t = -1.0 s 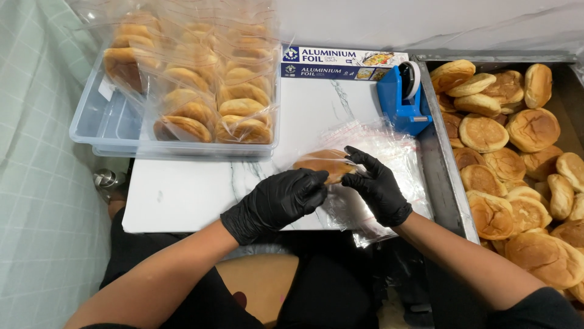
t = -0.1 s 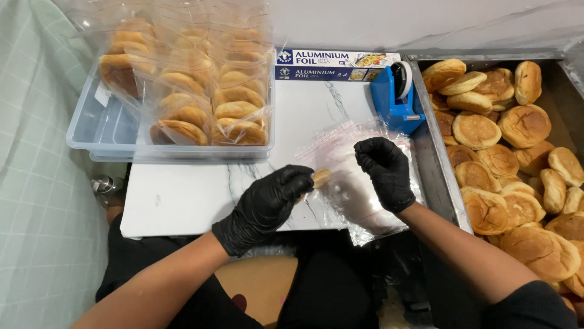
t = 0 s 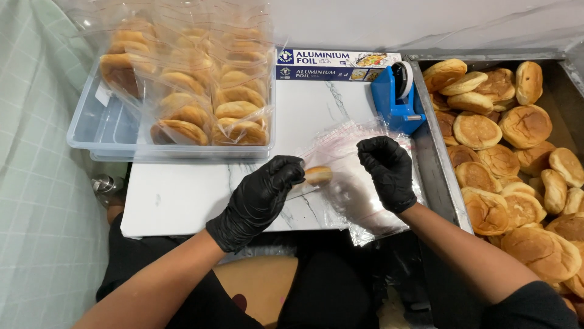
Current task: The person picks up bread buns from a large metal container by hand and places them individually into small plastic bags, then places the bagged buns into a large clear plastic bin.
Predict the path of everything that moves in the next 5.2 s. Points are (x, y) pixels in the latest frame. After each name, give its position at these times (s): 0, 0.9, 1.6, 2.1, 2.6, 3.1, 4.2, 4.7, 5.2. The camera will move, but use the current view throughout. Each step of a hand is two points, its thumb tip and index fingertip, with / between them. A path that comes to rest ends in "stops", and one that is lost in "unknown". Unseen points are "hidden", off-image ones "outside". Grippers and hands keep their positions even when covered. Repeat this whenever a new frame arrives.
golden bread bun in a small clear plastic bag: (312, 177) (295, 213) (296, 239) (335, 162) (312, 162) (312, 167) (325, 160) (320, 163) (313, 169)
left hand: (298, 175)/(303, 169) (297, 189)/(310, 182) (315, 200)/(328, 199) (283, 160)/(272, 131) (305, 176)/(295, 153) (301, 181)/(293, 156) (306, 179)/(299, 156) (306, 178)/(299, 149) (317, 185)/(308, 161)
right hand: (359, 152)/(360, 144) (313, 222)/(312, 189) (317, 249)/(308, 196) (329, 160)/(332, 145) (378, 146)/(334, 147) (338, 168)/(346, 158) (331, 171)/(325, 165) (331, 180)/(330, 175) (337, 179)/(332, 173)

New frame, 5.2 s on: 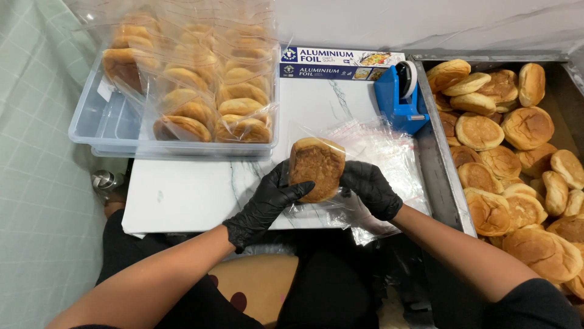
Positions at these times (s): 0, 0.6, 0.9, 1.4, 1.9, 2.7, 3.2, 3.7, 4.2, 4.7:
golden bread bun in a small clear plastic bag: (317, 169) (307, 169) (305, 167) (299, 158) (314, 178) (310, 191) (323, 168) (329, 160) (327, 165) (328, 165)
left hand: (320, 185)/(312, 160) (314, 167)/(304, 158) (313, 162)/(308, 154) (307, 165)/(299, 148) (307, 188)/(327, 177) (307, 199)/(301, 167) (319, 174)/(313, 146) (307, 194)/(300, 162) (293, 188)/(285, 167) (305, 142)/(305, 134)
right hand: (340, 179)/(335, 174) (335, 176)/(342, 180) (340, 181)/(336, 162) (357, 152)/(357, 136) (345, 171)/(327, 164) (328, 179)/(326, 161) (364, 143)/(358, 141) (336, 168)/(336, 151) (335, 173)/(336, 153) (343, 168)/(343, 146)

